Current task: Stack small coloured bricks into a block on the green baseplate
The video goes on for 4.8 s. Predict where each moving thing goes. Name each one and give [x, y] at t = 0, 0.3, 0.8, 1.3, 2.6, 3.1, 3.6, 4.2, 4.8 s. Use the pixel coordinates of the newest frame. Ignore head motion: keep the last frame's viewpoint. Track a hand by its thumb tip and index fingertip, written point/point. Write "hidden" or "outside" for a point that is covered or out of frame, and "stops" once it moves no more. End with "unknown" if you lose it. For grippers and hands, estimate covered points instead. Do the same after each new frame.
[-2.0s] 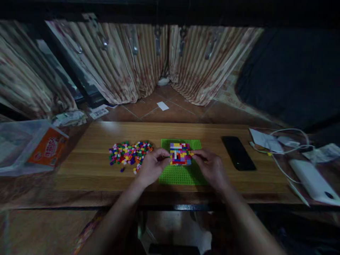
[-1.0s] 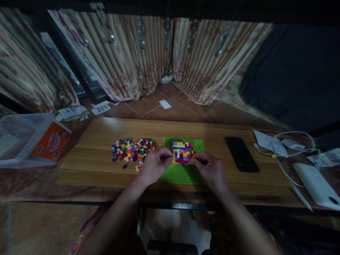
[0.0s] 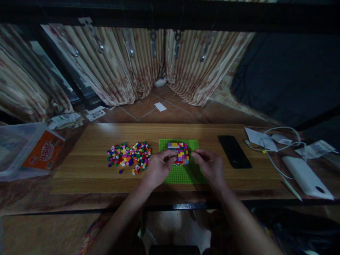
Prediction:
left hand: [175, 159]/[179, 157] [180, 158]/[185, 157] [183, 156]/[186, 155] [184, 155]/[186, 157] [184, 156]/[184, 158] [184, 157]/[184, 158] [185, 159]/[186, 159] [165, 152]/[167, 149] [129, 166]/[132, 165]
right hand: [193, 154]/[193, 153] [196, 149]/[193, 154] [193, 151]/[189, 155] [190, 153]/[187, 156] [187, 153]/[186, 152] [187, 152]/[185, 154] [187, 154]/[185, 156] [185, 156]/[187, 155] [190, 153]/[192, 152]

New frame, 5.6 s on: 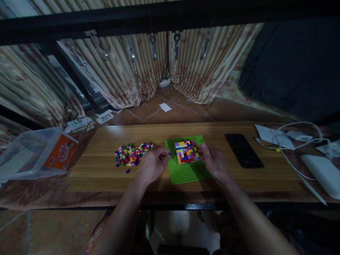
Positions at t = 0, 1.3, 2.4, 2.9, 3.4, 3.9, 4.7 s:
left hand: [167, 156]/[170, 157] [191, 152]/[192, 155] [179, 149]/[181, 150] [145, 159]/[149, 160] [154, 165]/[157, 167] [161, 160]/[164, 163] [195, 153]/[198, 155]
right hand: [202, 143]/[196, 149] [195, 150]/[194, 149] [201, 145]/[197, 149] [199, 147]/[197, 149] [197, 149]/[195, 150] [198, 147]/[195, 148] [199, 146]/[196, 149]

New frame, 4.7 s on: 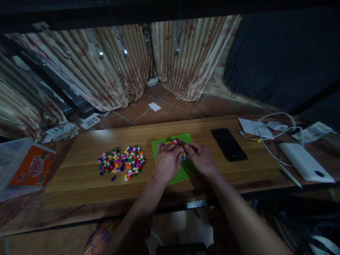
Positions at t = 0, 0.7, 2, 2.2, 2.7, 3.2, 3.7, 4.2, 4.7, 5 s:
left hand: [182, 153]/[185, 155] [182, 154]/[184, 157] [180, 156]/[183, 148] [169, 151]/[172, 146] [137, 159]/[142, 161] [139, 166]/[145, 165] [141, 166]/[145, 165] unknown
right hand: [185, 146]/[183, 148] [185, 146]/[183, 149] [183, 152]/[181, 150] [185, 149]/[182, 149] [185, 147]/[183, 151] [184, 149]/[183, 150] [184, 150]/[183, 150] [183, 149]/[183, 150] [172, 165]/[170, 160] [174, 162]/[173, 160]

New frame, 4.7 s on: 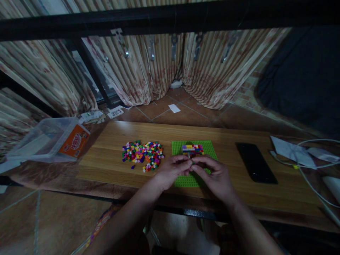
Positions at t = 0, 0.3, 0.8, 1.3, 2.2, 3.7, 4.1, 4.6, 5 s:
small green brick: [191, 162] [194, 163] [200, 162] [196, 161] hidden hidden hidden hidden hidden
left hand: [195, 164]/[193, 165] [196, 161]/[194, 164] [191, 158]/[189, 162] [189, 161]/[189, 163] [189, 162]/[189, 164] [170, 162]/[174, 162] [145, 157]/[150, 155] [155, 154]/[160, 152] [152, 158]/[158, 159]
right hand: [193, 167]/[192, 162] [197, 165]/[195, 162] [203, 161]/[203, 162] [200, 161]/[199, 160] [199, 158]/[203, 155] [206, 152]/[204, 152] stops

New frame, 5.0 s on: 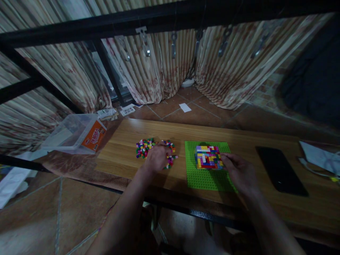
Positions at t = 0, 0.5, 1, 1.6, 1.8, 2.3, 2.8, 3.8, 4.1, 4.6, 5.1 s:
small pink brick: hidden hidden hidden [208, 162] [208, 162] [208, 163] [221, 156] [209, 156] [209, 156] hidden hidden
left hand: [166, 155]/[171, 157] [175, 156]/[175, 159] [181, 154]/[182, 155] [206, 165]/[207, 158] [206, 165]/[207, 157] [208, 166]/[209, 168] [195, 156]/[195, 158] [197, 160]/[198, 162] [197, 160]/[198, 162] [198, 160]/[200, 161] [204, 160]/[207, 158]
right hand: [221, 156]/[219, 156] [221, 156]/[219, 156] [224, 154]/[221, 154] [208, 166]/[206, 165] [209, 165]/[207, 164] [211, 164]/[210, 165] [224, 159]/[220, 158] [211, 157]/[209, 157] [212, 157]/[209, 158] [216, 157]/[210, 154] [206, 162]/[203, 158]

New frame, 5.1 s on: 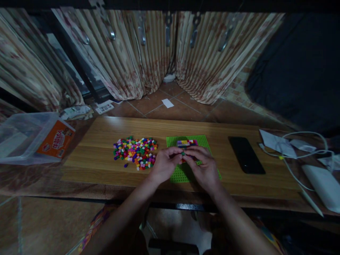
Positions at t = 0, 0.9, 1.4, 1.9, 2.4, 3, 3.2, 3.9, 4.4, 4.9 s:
small green brick: [183, 153] [191, 149] hidden hidden hidden hidden hidden hidden hidden hidden
small green brick: hidden hidden hidden hidden hidden hidden [157, 147] [193, 156] [197, 155] [188, 155]
left hand: [184, 156]/[186, 153] [180, 155]/[183, 154] [179, 155]/[183, 153] [179, 155]/[183, 154] [164, 151]/[168, 149] [145, 149]/[149, 149] [155, 149]/[158, 148] [185, 162]/[185, 165] [182, 158]/[182, 158] [182, 160]/[182, 160]
right hand: [185, 157]/[183, 153] [193, 151]/[189, 150] [194, 150]/[193, 146] [192, 148]/[194, 141] [191, 148]/[193, 142] [195, 147]/[195, 143] [201, 147]/[199, 143] [196, 159]/[193, 154] [198, 154]/[196, 152] [189, 156]/[189, 157]

